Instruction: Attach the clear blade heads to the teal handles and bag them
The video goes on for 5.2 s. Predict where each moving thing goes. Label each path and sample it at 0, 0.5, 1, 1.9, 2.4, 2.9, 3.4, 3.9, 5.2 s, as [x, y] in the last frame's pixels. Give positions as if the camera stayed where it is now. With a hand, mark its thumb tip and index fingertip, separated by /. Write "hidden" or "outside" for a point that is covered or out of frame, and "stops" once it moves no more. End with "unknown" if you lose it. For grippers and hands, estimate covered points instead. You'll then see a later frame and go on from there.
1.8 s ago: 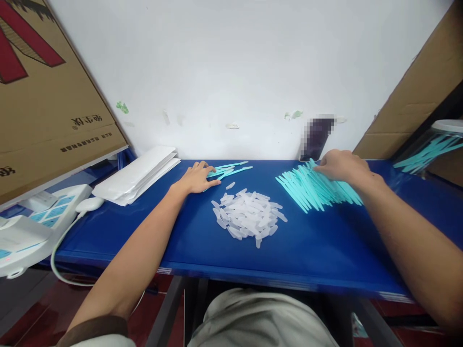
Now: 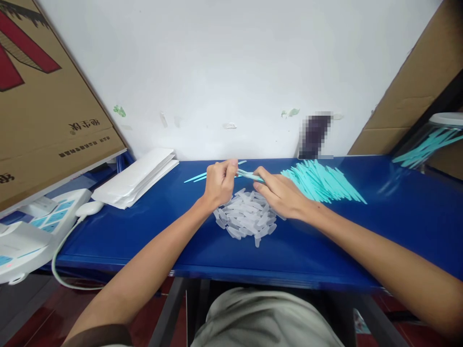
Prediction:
bunch of teal handles: [253, 176] [252, 178] [251, 178] [294, 175] hidden hidden hidden hidden hidden
teal handle: [237, 174] [237, 174] [237, 174] [237, 174] [240, 173] [256, 172] hidden hidden hidden
pair of teal handles: [200, 177] [200, 177] [200, 177] [200, 177] [200, 177] [200, 177] [200, 177] [214, 172] [257, 168]
left hand: [237, 159]/[238, 179] [244, 169]/[241, 185] [252, 171]/[236, 185] [236, 175]/[238, 181] [229, 173]/[229, 175] [247, 164]/[245, 174] [233, 169]/[224, 181] [211, 174]/[210, 172] [244, 167]/[242, 174]
right hand: [254, 185]/[255, 185] [255, 177]/[261, 190] [252, 183]/[255, 189] [293, 174]/[298, 169] [268, 170]/[274, 179] [261, 178]/[271, 188] unknown

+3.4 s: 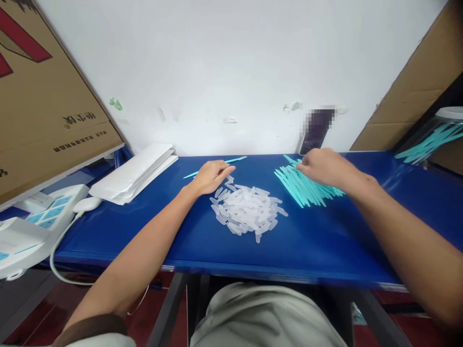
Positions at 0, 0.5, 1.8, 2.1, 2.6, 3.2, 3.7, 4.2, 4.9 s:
pair of teal handles: [196, 173] [214, 168] [258, 162] [252, 166] [257, 166] [314, 162] hidden hidden hidden
teal handle: [231, 160] [231, 160] [231, 160] [231, 160] [231, 160] [231, 160] [239, 159] [281, 154] [307, 151]
left hand: [233, 165]/[224, 177] [210, 169]/[209, 167] [245, 162]/[242, 170] [233, 155]/[226, 175] [225, 152]/[220, 171] [234, 172]/[215, 183] [233, 164]/[231, 163] [265, 170]/[257, 173] [230, 164]/[224, 176]

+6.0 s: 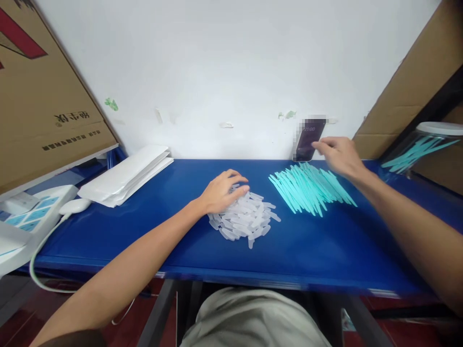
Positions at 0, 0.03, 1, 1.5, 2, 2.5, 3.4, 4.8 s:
teal handle: hidden hidden hidden [298, 161] [310, 173] hidden hidden hidden
bunch of teal handles: hidden hidden hidden hidden hidden [291, 187] [258, 184] [258, 185]
left hand: [246, 186]/[248, 183] [242, 180]/[243, 181] [212, 165]/[210, 180] [222, 174]/[225, 177] [223, 178]/[225, 177] [217, 171]/[220, 177] stops

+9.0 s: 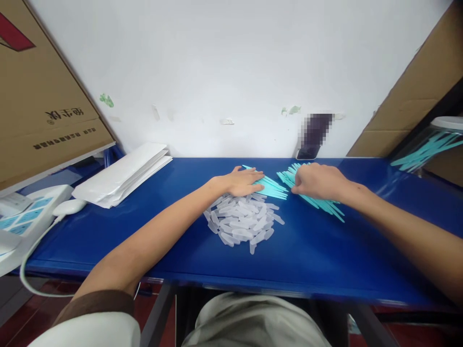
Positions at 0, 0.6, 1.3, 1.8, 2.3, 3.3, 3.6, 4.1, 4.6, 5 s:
teal handle: [292, 180] [274, 167] [270, 174] hidden hidden hidden hidden hidden hidden hidden
teal handle: hidden hidden hidden [269, 169] [262, 146] [256, 146] [250, 150] [221, 161] [217, 154] [217, 154]
clear blade head: hidden hidden [228, 183] [228, 179] [229, 154] [237, 154] [239, 157] [208, 159] [205, 162] [205, 162]
teal handle: hidden hidden hidden hidden hidden hidden hidden [262, 171] [261, 160] [255, 170]
clear blade head: hidden hidden hidden hidden hidden hidden hidden hidden [231, 183] [233, 171]
left hand: [266, 186]/[268, 176] [266, 176]/[267, 168] [225, 182]/[225, 180] [226, 182]/[225, 182] [232, 157]/[231, 158] [235, 158]/[233, 159] [238, 162]/[236, 162] [212, 160]/[210, 161] [230, 186]/[233, 186] [230, 173]/[230, 176]
right hand: [294, 191]/[303, 192] [273, 170]/[278, 169] [269, 174]/[271, 174] [267, 173]/[272, 176] [266, 157]/[269, 163] [262, 154]/[263, 160] [255, 159]/[254, 164] [264, 173]/[269, 176] [265, 168]/[268, 170] [263, 173]/[263, 174]

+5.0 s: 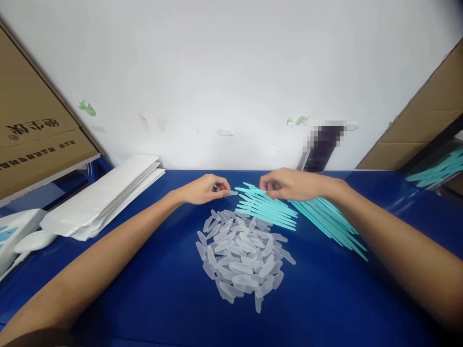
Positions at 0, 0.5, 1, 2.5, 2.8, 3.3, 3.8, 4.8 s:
teal handle: [259, 194] [260, 192] [255, 190] [205, 190] stops
clear blade head: [233, 193] [235, 190] [235, 191] [198, 188] [198, 188] [198, 188] hidden hidden
teal handle: hidden hidden hidden [270, 194] [281, 201] [279, 202] [256, 171] [252, 177]
clear blade head: hidden hidden hidden hidden hidden [236, 207] [232, 175] [237, 177]
left hand: [230, 194]/[229, 195] [232, 191]/[231, 193] [233, 191]/[232, 193] [240, 214]/[237, 215] [233, 200]/[231, 204] [238, 209]/[233, 207] [231, 176]/[229, 177] [236, 177]/[233, 178]
right hand: [268, 196]/[267, 196] [268, 195]/[265, 195] [266, 192]/[264, 193] [280, 198]/[282, 199] [287, 203]/[289, 204] [282, 205]/[285, 206] [263, 175]/[261, 183] [256, 181]/[268, 191]

